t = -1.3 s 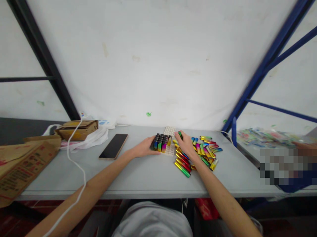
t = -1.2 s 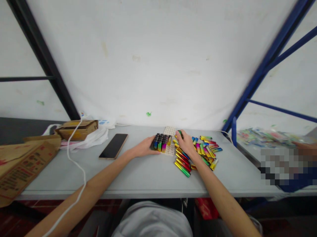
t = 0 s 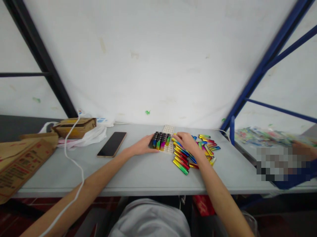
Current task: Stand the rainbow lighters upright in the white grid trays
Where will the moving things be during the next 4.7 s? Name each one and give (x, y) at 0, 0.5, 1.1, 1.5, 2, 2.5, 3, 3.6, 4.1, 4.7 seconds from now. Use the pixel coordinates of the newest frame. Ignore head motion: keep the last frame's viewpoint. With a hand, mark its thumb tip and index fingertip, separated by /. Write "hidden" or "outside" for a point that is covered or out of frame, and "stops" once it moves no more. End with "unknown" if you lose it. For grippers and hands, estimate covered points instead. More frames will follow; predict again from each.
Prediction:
magenta and gold lighter: hidden (181, 137) (178, 130) (179, 131) (179, 136) (175, 134) (170, 141) stops
right hand: (174, 137)/(176, 141) (179, 138)/(181, 138) (181, 127)/(180, 131) (178, 127)/(177, 130) (174, 133)/(178, 140) (172, 134)/(172, 138) (169, 141)/(172, 145) (168, 142)/(172, 146) (168, 143)/(171, 144) (189, 129)/(189, 132)

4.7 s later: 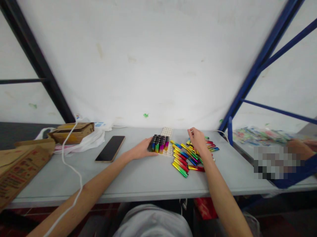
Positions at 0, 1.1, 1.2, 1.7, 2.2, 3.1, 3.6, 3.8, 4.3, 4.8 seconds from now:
blue and gold lighter: (192, 134) (180, 134) (180, 135) (180, 137) (179, 135) (167, 145) (166, 147) stops
red and gold lighter: hidden hidden hidden hidden hidden hidden (180, 161) (180, 161) (180, 158) (177, 139)
right hand: (188, 131)/(188, 134) (176, 131)/(176, 137) (175, 131)/(178, 140) (174, 134)/(178, 142) (175, 133)/(175, 139) (164, 148)/(171, 149) (180, 148)/(182, 150) (181, 162)/(183, 162) (183, 159)/(183, 157) (181, 138)/(180, 140)

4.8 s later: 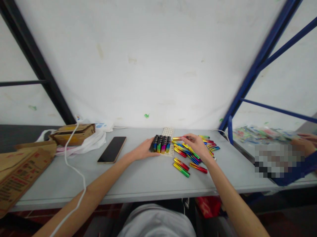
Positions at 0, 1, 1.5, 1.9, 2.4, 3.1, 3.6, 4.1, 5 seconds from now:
red and gold lighter: (178, 139) (178, 133) (182, 134) (177, 136) (169, 148) (168, 150) (162, 151) stops
right hand: (182, 139)/(182, 140) (177, 128)/(178, 135) (177, 131)/(179, 138) (173, 137)/(177, 143) (168, 148)/(174, 152) (165, 150)/(172, 153) (180, 142)/(181, 141) (177, 139)/(178, 139) (175, 131)/(175, 137)

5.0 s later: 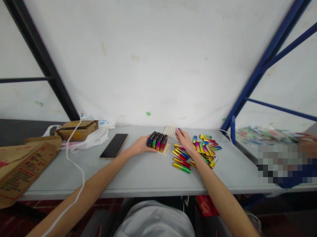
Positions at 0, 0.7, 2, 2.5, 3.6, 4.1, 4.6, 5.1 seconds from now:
blue and gold lighter: (180, 132) (179, 134) (170, 139) stops
magenta and gold lighter: hidden hidden hidden (186, 142) (179, 133) (180, 132) (179, 134) (178, 135)
right hand: (176, 129)/(176, 135) (174, 131)/(175, 137) (168, 139)/(172, 144) (182, 143)/(182, 143) (179, 132)/(181, 134) (179, 129)/(178, 129) unknown

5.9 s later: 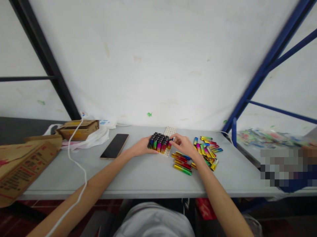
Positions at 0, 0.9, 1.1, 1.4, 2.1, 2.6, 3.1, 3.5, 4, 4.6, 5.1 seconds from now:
blue and gold lighter: hidden (180, 144) (180, 138) (180, 140) (180, 138) (179, 138) (181, 133) (173, 140) (169, 145) stops
right hand: (171, 142)/(170, 140) (178, 144)/(178, 143) (179, 137)/(177, 138) (176, 136)/(180, 142) (174, 135)/(178, 143) (173, 135)/(176, 142) (178, 132)/(175, 135) (169, 141)/(168, 142) (169, 143)/(168, 140) (169, 143)/(167, 140) (180, 158)/(181, 156)

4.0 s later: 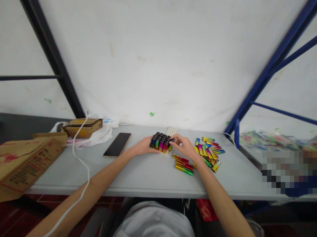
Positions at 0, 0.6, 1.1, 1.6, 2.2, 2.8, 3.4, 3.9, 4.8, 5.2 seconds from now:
red and gold lighter: (181, 159) (181, 159) (181, 159) (180, 159) (181, 138) (182, 136) (184, 137) (183, 136) (171, 147) (170, 148)
right hand: (171, 143)/(170, 140) (171, 143)/(170, 140) (182, 159)/(183, 156) (181, 161)/(182, 160) (180, 136)/(183, 140) (182, 132)/(179, 135) (179, 134)/(183, 141) (179, 134)/(178, 138) (170, 145)/(170, 142) (171, 143)/(171, 141)

